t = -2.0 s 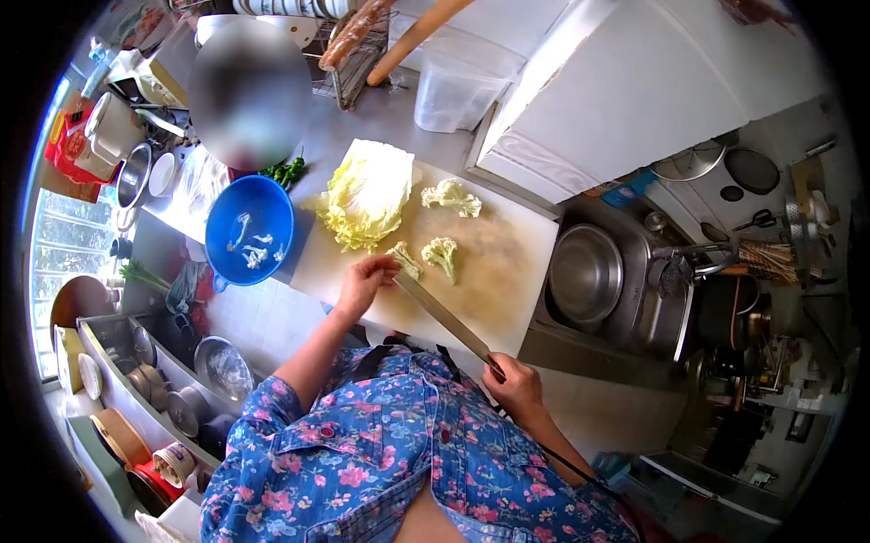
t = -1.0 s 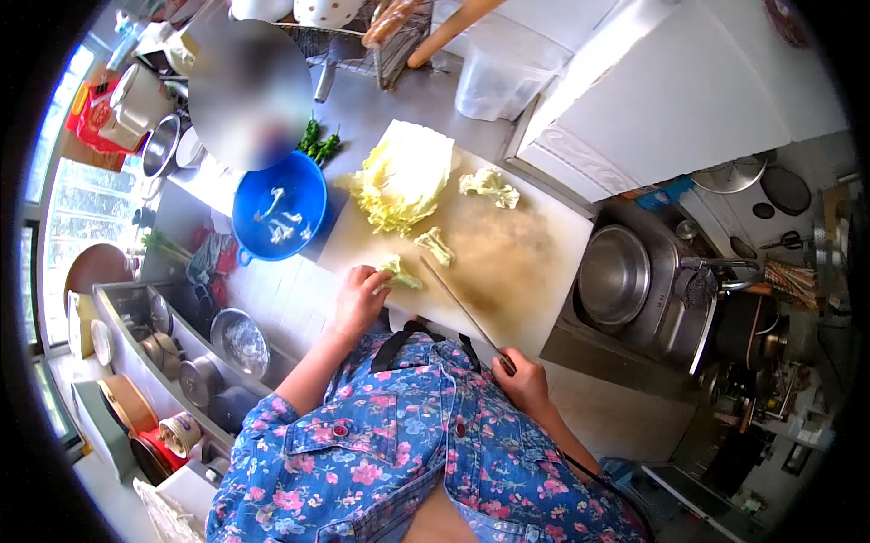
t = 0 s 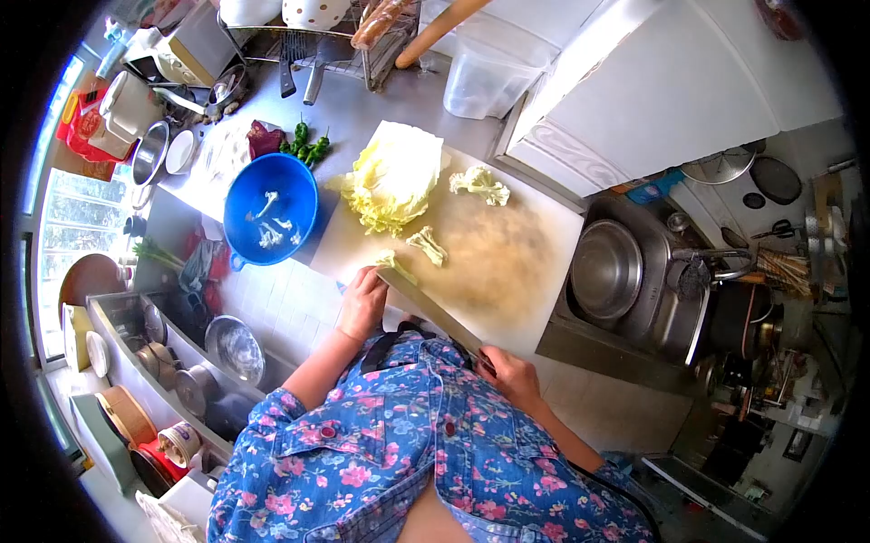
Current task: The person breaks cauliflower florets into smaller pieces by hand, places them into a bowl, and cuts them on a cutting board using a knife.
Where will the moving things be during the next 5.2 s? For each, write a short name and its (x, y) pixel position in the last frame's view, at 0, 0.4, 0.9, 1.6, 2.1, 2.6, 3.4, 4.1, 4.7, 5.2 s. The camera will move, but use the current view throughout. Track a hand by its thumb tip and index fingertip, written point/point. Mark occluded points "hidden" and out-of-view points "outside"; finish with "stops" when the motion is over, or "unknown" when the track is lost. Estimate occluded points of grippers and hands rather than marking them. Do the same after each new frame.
steel cleaver: (430, 308) (429, 307) (414, 292) (443, 289) (445, 290) (453, 317) (435, 298) (446, 308) (440, 295) (435, 296)
left hand: (384, 292)/(390, 279) (382, 293)/(388, 280) (382, 286)/(389, 276) (375, 274)/(384, 257) (389, 291)/(396, 278) (385, 298)/(396, 281) (387, 298)/(396, 276) (381, 302)/(393, 281) (380, 298)/(390, 270) (381, 297)/(390, 269)
right hand: (480, 365)/(486, 353) (475, 361)/(485, 354) (456, 344)/(470, 341) (476, 353)/(483, 347) (478, 356)/(486, 350) (486, 360)/(493, 352) (475, 343)/(487, 341) (485, 352)/(494, 349) stops

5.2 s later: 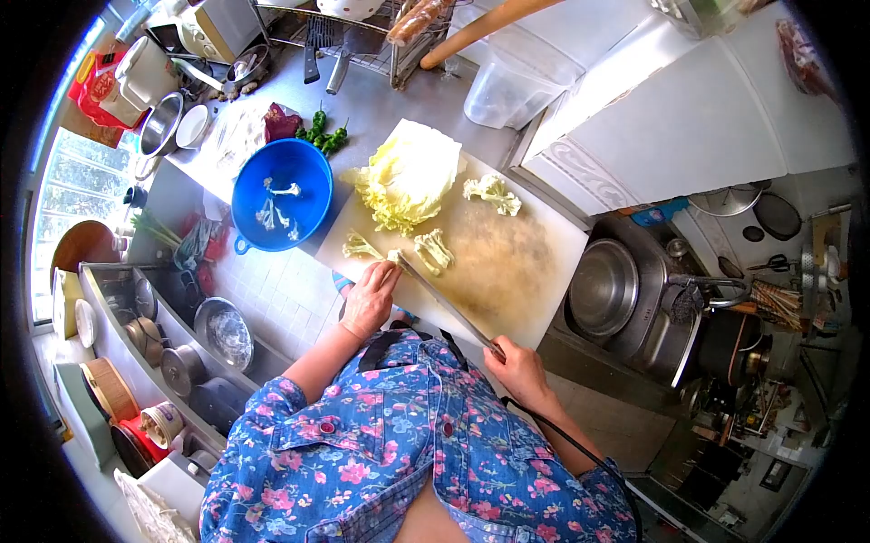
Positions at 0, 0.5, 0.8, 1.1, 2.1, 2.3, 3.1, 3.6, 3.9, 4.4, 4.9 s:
steel cleaver: (442, 299) (438, 291) (446, 293) (436, 291) (472, 287) (440, 293) (432, 302) (433, 302) (422, 291) (423, 299) (430, 307)
cauliflower floret half: (360, 247) (360, 247) (360, 247) (360, 247) (360, 247) (367, 250) (395, 259) (398, 258) (396, 260) (389, 273) (388, 267)
left hand: (386, 295)/(398, 268) (386, 293)/(397, 269) (387, 292)/(398, 268) (387, 292)/(399, 269) (424, 278)/(434, 254) (364, 262)/(364, 243) (384, 274)/(387, 267) (382, 276)/(386, 268) (381, 276)/(383, 269) (376, 283)/(378, 275) (379, 276)/(381, 273)
right hand: (487, 352)/(498, 352) (474, 346)/(484, 345) (481, 354)/(491, 353) (471, 353)/(480, 351) (488, 358)/(495, 356) (473, 360)/(482, 356) (468, 365)/(478, 360) (464, 363)/(476, 362) (455, 350)/(469, 351) (464, 360)/(475, 356) (471, 368)/(480, 363)

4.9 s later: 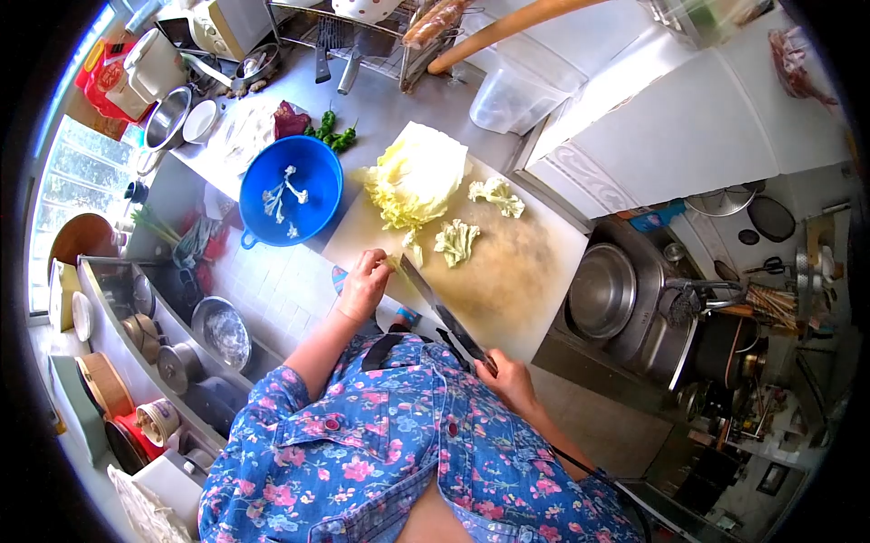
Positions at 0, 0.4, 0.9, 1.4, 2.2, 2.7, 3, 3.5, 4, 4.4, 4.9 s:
steel cleaver: (436, 304) (436, 305) (428, 307) (444, 296) (468, 290) (490, 289) (483, 297) (470, 313) (473, 320) (468, 318) (459, 305)
cauliflower floret half: (394, 265) (394, 264) (397, 268) (390, 265) (405, 259) (427, 275) (431, 281) stops
left hand: (386, 274)/(389, 270) (386, 274)/(389, 271) (383, 272)/(384, 269) (381, 272)/(382, 267) (395, 270)/(395, 261) (411, 281)/(413, 283) (417, 286)/(414, 288) (421, 290)/(417, 284) (417, 287)/(421, 281) (415, 296)/(422, 289) (415, 297)/(422, 289)
right hand: (476, 365)/(485, 359) (476, 364)/(486, 361) (467, 357)/(480, 355) (473, 356)/(484, 358) (481, 358)/(489, 364) (510, 352)/(515, 355) (511, 357)/(519, 360) (512, 363)/(518, 359) (511, 363)/(520, 359) (514, 366)/(522, 360) (499, 352)/(509, 350)

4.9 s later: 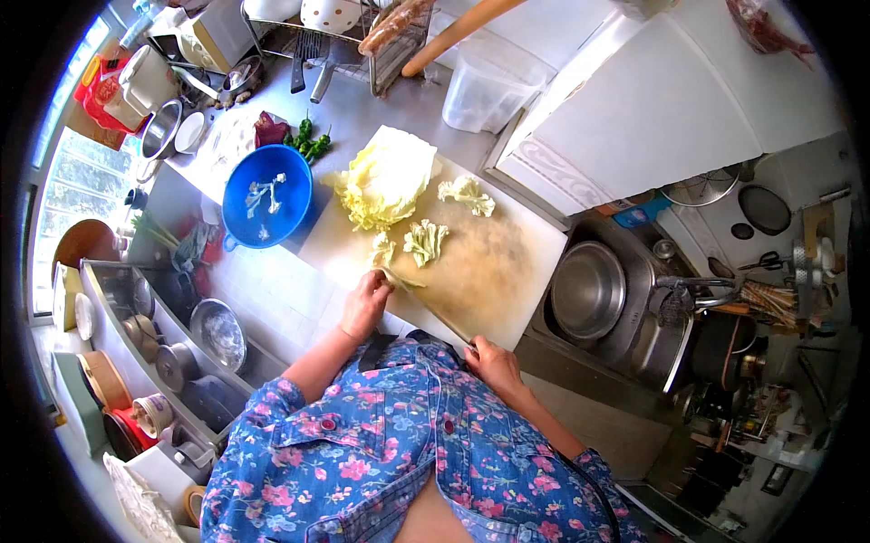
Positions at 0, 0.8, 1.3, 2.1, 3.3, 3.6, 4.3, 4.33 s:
steel cleaver: (426, 304) (464, 267) (420, 243) (394, 202) (492, 285) (504, 290) (477, 286) (475, 285)
small cauliflower floret: (424, 242) (435, 242) (397, 220) (258, 195) hidden hidden hidden hidden
large cauliflower floret: (466, 194) (466, 194) (466, 194) (466, 194) (479, 203) (467, 215) (413, 232) (410, 232)
left hand: (384, 296)/(390, 288) (418, 273)/(419, 223) (374, 240)/(380, 194) (298, 236)/(300, 224) (465, 202)/(478, 192) (447, 225)/(450, 211) (399, 232)/(401, 232) (392, 236)/(393, 236)
right hand: (466, 351)/(477, 350) (476, 319)/(480, 329) (438, 305)/(446, 319) (411, 274)/(420, 290) (490, 348)/(493, 361) (498, 347)/(499, 359) (474, 346)/(476, 353) (471, 346)/(473, 354)

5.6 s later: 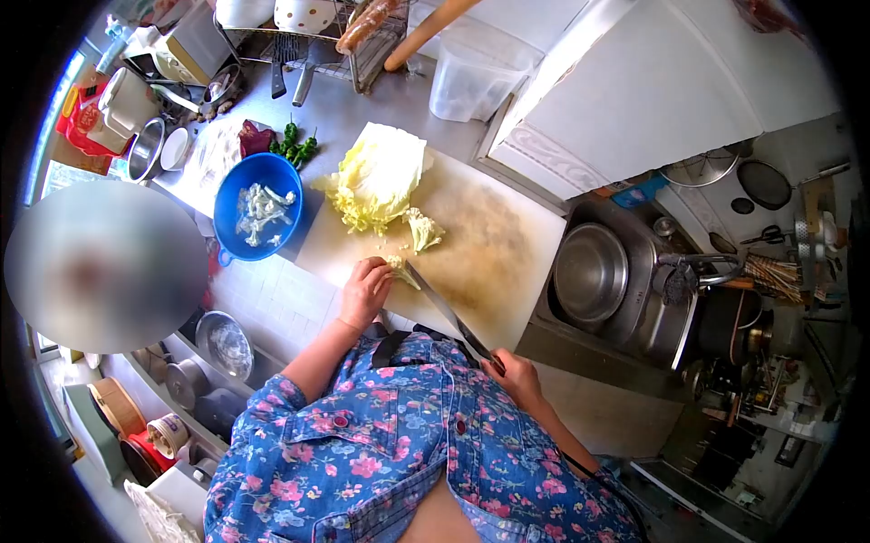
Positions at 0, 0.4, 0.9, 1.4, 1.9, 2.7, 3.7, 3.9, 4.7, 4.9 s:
steel cleaver: (443, 307) (441, 307) (433, 304) (452, 297) (437, 304) (423, 301) (429, 303) (431, 304) (428, 305) (429, 293)
long-stemmed cauliflower piece: (400, 269) (399, 271) (398, 268) (404, 271) (393, 279) (385, 280) (387, 272) stops
left hand: (388, 280)/(389, 270) (389, 281)/(390, 270) (387, 279)/(387, 271) (388, 283)/(386, 266) (380, 288)/(384, 265) (368, 287)/(373, 270) (375, 278)/(372, 260) (376, 280)/(373, 267) stops
right hand: (484, 364)/(493, 359) (484, 361)/(492, 356) (474, 352)/(488, 349) (482, 356)/(494, 360) (473, 359)/(484, 357) (463, 355)/(474, 353) (466, 359)/(475, 354) (468, 361)/(477, 356) (460, 350)/(474, 347) (461, 351)/(475, 351)

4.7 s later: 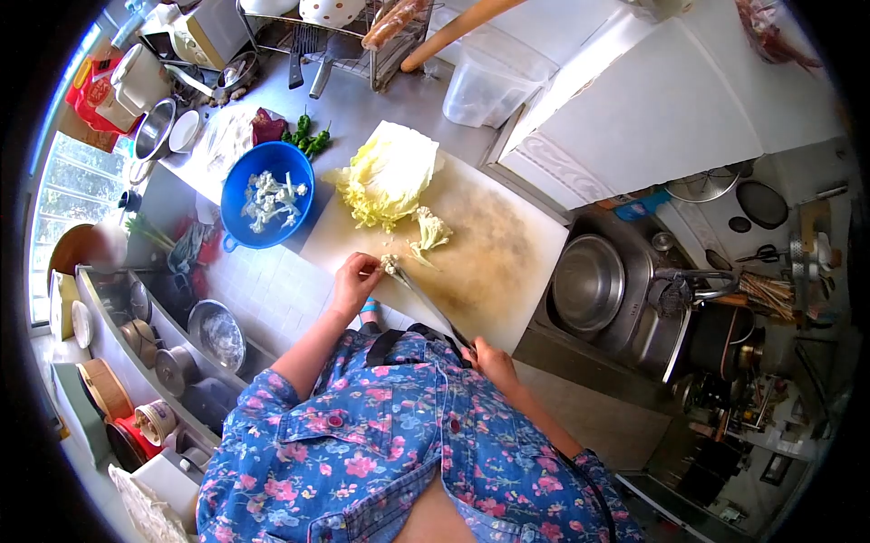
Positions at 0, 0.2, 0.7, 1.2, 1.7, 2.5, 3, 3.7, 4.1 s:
steel cleaver: (431, 304) (433, 292) (431, 301) (429, 300) (425, 288) (449, 290) (437, 295) (432, 298) (428, 296)
left hand: (379, 272)/(377, 266) (379, 272)/(376, 267) (384, 266)/(382, 259) (384, 269)/(381, 264) (382, 269)/(376, 268) (385, 273)/(391, 259) (390, 273)/(394, 258) (389, 276)/(391, 264) (388, 277)/(388, 267)

